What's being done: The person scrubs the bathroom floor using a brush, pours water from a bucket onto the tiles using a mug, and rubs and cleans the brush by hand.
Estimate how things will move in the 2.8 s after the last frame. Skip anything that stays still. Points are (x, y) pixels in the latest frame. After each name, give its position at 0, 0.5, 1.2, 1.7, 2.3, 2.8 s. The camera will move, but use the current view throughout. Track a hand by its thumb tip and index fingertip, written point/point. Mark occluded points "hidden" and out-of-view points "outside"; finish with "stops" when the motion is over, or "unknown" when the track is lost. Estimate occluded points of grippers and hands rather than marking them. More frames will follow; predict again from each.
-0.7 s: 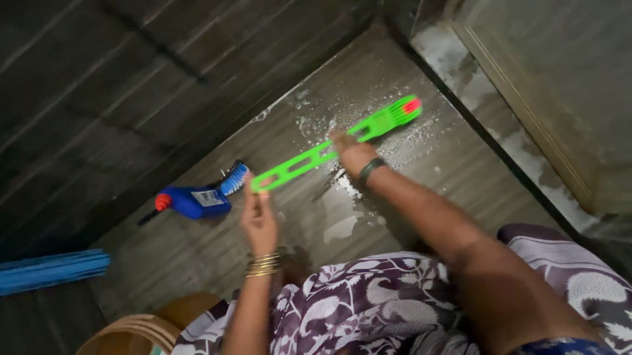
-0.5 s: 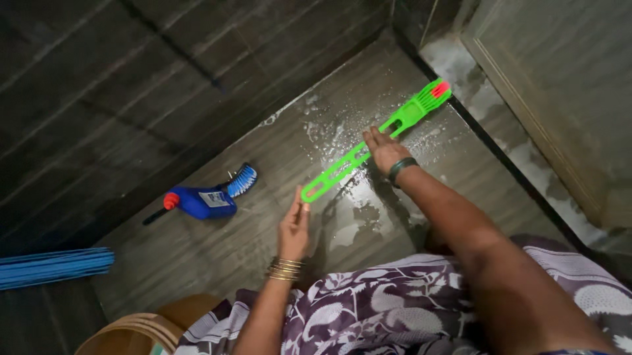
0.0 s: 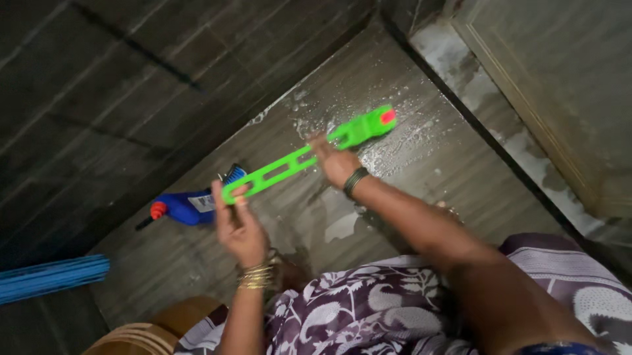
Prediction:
green long-handled scrub brush: (310, 156) (295, 174) (304, 171) (379, 142) (382, 139) (312, 177)
left hand: (243, 199)/(221, 184) (216, 210)/(213, 196) (230, 210)/(228, 198) (319, 208)/(317, 194) (324, 206)/(313, 186) (260, 210)/(266, 212)
right hand: (335, 163)/(317, 139) (311, 172)/(307, 161) (315, 175)/(310, 157) (369, 152)/(363, 135) (372, 148)/(368, 135) (318, 181)/(312, 164)

